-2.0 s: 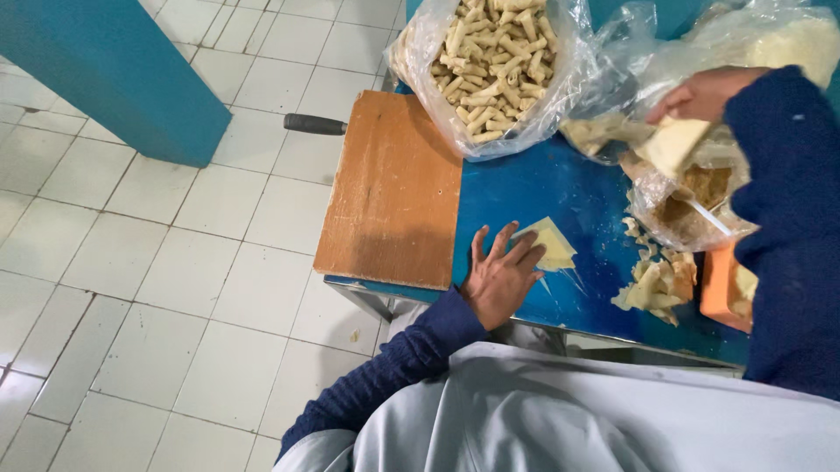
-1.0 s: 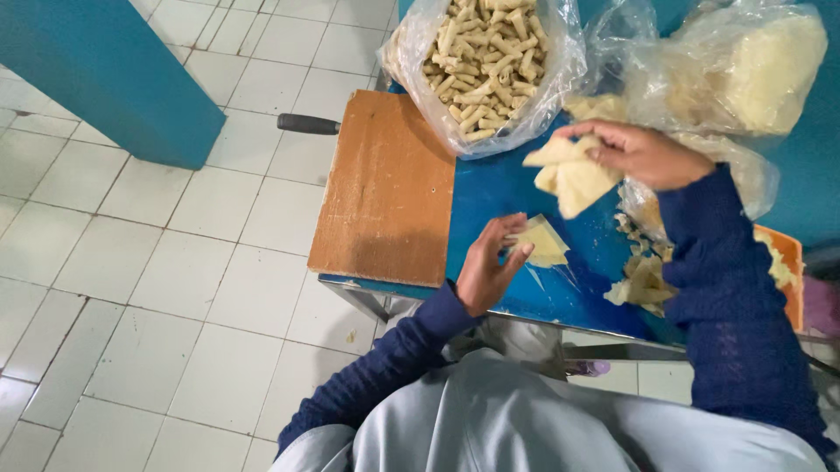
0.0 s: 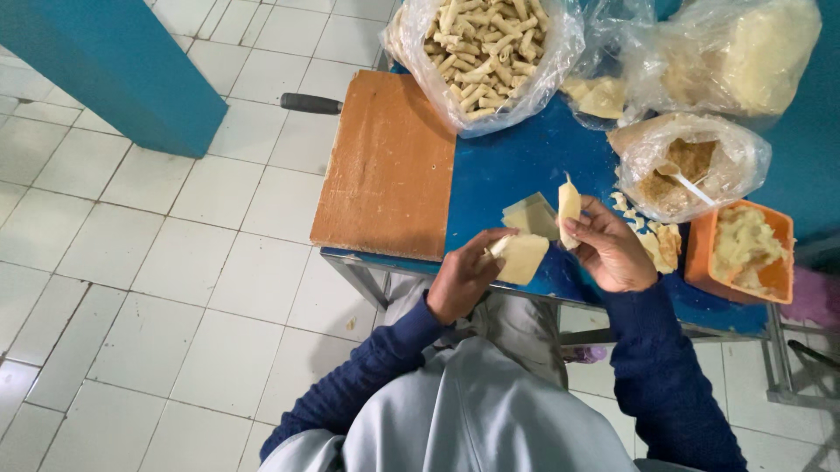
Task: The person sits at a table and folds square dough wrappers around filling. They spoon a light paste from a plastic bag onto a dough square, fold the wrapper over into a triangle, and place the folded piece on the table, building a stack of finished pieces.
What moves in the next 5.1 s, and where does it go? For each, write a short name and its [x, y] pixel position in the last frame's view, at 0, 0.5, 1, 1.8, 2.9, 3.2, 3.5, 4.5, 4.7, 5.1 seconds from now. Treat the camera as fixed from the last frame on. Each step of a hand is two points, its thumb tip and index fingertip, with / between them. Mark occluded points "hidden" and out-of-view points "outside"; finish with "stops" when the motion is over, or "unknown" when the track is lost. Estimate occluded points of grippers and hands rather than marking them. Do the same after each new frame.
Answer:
stack of dough wrappers: [521, 257] [468, 226] [464, 227] [530, 236] [516, 255] [512, 268] [508, 273] [509, 239] [509, 242] [511, 252]
single dough wrapper: [568, 212] [583, 194] [529, 232] hidden hidden hidden hidden hidden hidden hidden
left hand: [502, 260]/[513, 232] [457, 236]/[455, 209] [453, 237]/[449, 212] [496, 238]/[506, 223] [515, 263]/[521, 224] [512, 279]/[513, 241] [499, 266]/[509, 250] [471, 227]/[505, 206] [482, 233]/[510, 211] [516, 253]/[515, 216]
right hand: [571, 223]/[567, 210] [589, 193]/[591, 192] [549, 252]/[546, 248] [545, 241]/[552, 221] [524, 264]/[531, 256] [528, 274]/[526, 273] [567, 250]/[563, 251] [519, 259]/[524, 240] [514, 252]/[521, 242] [522, 253]/[522, 247]

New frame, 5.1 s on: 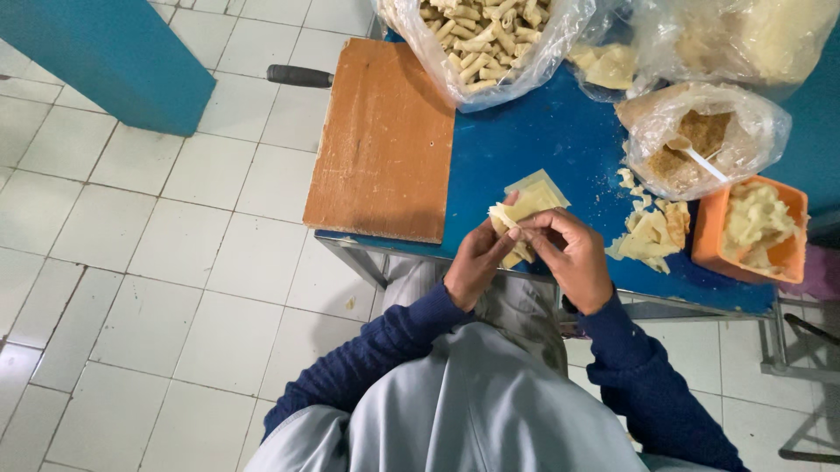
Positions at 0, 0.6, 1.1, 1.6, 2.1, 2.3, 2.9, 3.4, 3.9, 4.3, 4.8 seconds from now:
stack of dough wrappers: [512, 231] [492, 220] [484, 215] [513, 219] [515, 235] [517, 235] [506, 238] [480, 221] [495, 227] [516, 228] [519, 239]
single dough wrapper: hidden [585, 194] [536, 226] hidden hidden hidden hidden hidden hidden hidden hidden
torn dough wrapper: hidden hidden hidden hidden hidden hidden [543, 219] [541, 227] [611, 200] stops
left hand: [517, 232]/[516, 194] [480, 220]/[489, 193] [460, 208]/[477, 183] [489, 212]/[515, 188] [519, 231]/[524, 217] [517, 231]/[526, 218] [503, 228]/[512, 216] [463, 211]/[479, 189] [470, 214]/[493, 196] [493, 219]/[521, 213] [516, 233]/[519, 226]
right hand: [524, 232]/[523, 226] [601, 199]/[599, 198] [549, 252]/[541, 240] [518, 225]/[524, 216] [534, 230]/[529, 229] [532, 229]/[529, 231] [565, 228]/[552, 222] [564, 235]/[563, 231] [664, 210]/[654, 194] [523, 236]/[528, 225] [537, 235]/[532, 234]

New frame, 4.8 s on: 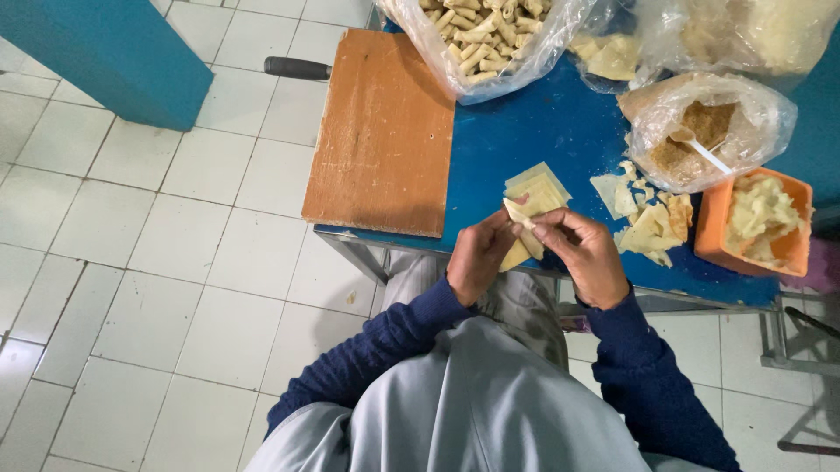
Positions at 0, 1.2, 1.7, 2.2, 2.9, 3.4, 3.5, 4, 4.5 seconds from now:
stack of dough wrappers: [520, 233] [491, 211] [471, 199] [475, 203] [513, 223] [428, 157] [417, 152] [401, 166] [401, 166]
single dough wrapper: hidden [583, 201] [561, 209] [538, 227] hidden hidden hidden hidden hidden
single dough wrapper: hidden hidden hidden hidden [516, 205] [541, 222] [535, 233] [536, 232] [536, 245]
left hand: [517, 227]/[519, 220] [470, 202]/[487, 183] [447, 191]/[465, 170] [454, 195]/[469, 175] [499, 216]/[513, 196] [424, 171]/[408, 121] [418, 168]/[396, 110] [525, 282]/[540, 245] [515, 285]/[529, 252]
right hand: [538, 229]/[532, 228] [612, 206]/[608, 205] [586, 200]/[590, 200] [543, 253]/[538, 242] [517, 236]/[531, 219] [572, 222]/[570, 215] [560, 240]/[552, 232] [545, 264]/[545, 252] [742, 285]/[796, 253]

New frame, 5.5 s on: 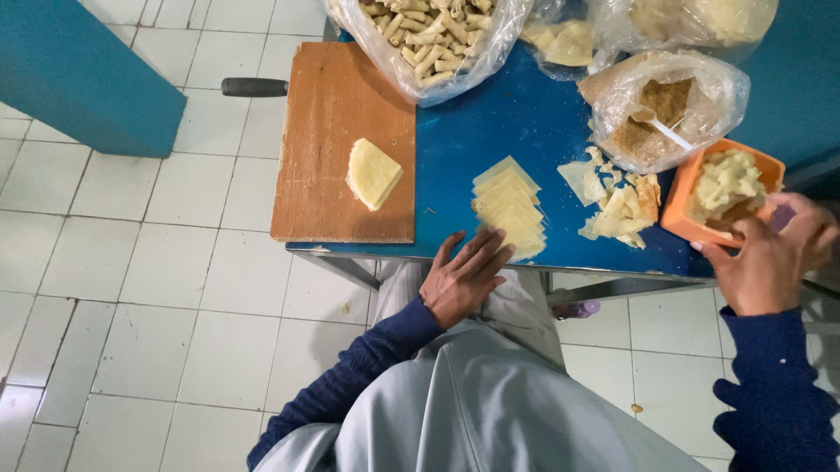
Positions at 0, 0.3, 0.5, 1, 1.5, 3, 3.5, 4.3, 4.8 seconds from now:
left hand: [500, 280]/[510, 247] [500, 281]/[510, 248] [500, 281]/[510, 248] [501, 280]/[510, 247] [501, 281]/[510, 247] [509, 272]/[505, 227] [511, 270]/[505, 229] [521, 271]/[505, 238] [515, 246]/[502, 201]
right hand: [703, 250]/[744, 240] [708, 255]/[750, 245] [717, 258]/[759, 253] [713, 257]/[750, 252] [714, 258]/[752, 254] [554, 236]/[520, 213] [563, 235]/[521, 219] [575, 209]/[531, 183] [562, 202]/[530, 171]

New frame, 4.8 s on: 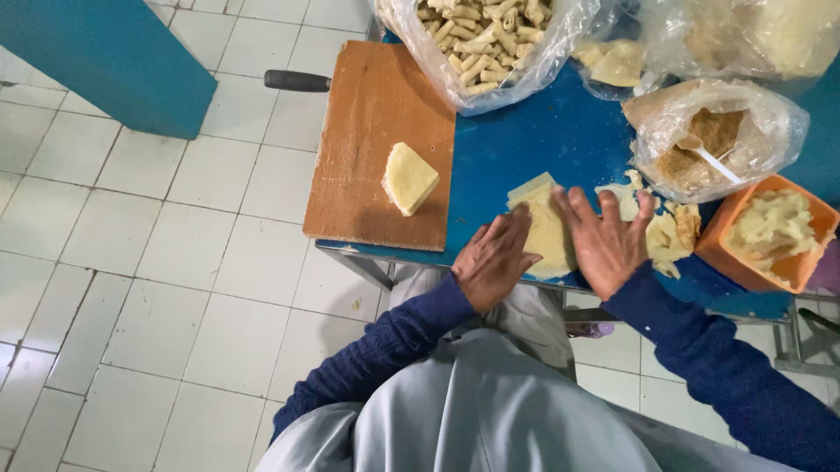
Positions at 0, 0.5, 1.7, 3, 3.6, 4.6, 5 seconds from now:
torn dough wrapper: [616, 198] [616, 198] [616, 198] [617, 204] [548, 232] [639, 238] hidden
left hand: [537, 261]/[528, 214] [537, 253]/[529, 219] [527, 283]/[531, 245] [500, 258]/[509, 238] [503, 271]/[518, 245] [539, 291]/[552, 261] [534, 286]/[545, 261]
right hand: [589, 221]/[559, 187] [592, 214]/[540, 193] [579, 251]/[538, 221] [631, 203]/[636, 180] [560, 242]/[563, 217] [652, 219]/[648, 212] [728, 180]/[731, 171]

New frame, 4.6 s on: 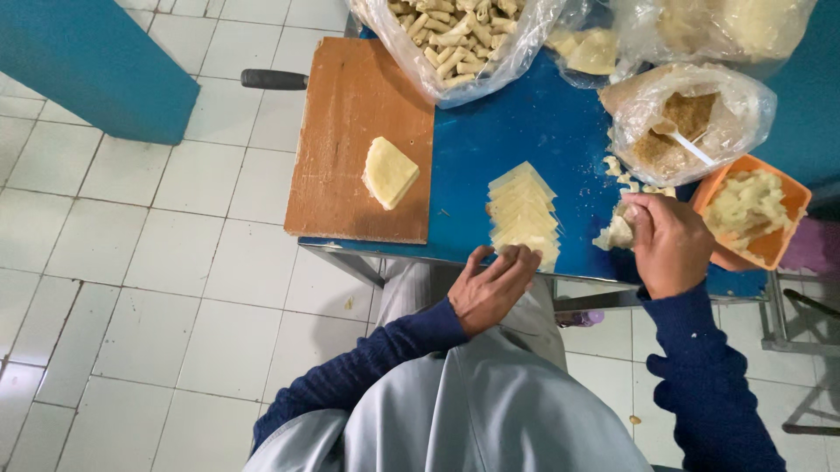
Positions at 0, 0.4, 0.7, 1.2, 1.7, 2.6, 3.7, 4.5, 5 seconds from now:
white plastic spoon: [684, 142] [679, 138] [676, 135] [667, 132] [673, 155] [549, 250] [666, 135] stops
left hand: [527, 281]/[538, 250] [522, 277]/[532, 251] [514, 278]/[531, 251] [509, 261]/[522, 246] [510, 255]/[491, 240] [500, 248]/[492, 243] [507, 257]/[513, 244] stops
right hand: [635, 206]/[631, 199] [708, 164]/[710, 155] [689, 157]/[697, 148] [661, 142]/[665, 139] [687, 182]/[687, 176] [585, 272]/[572, 252] [584, 241]/[579, 229] [561, 254]/[569, 254] [557, 258]/[564, 258]

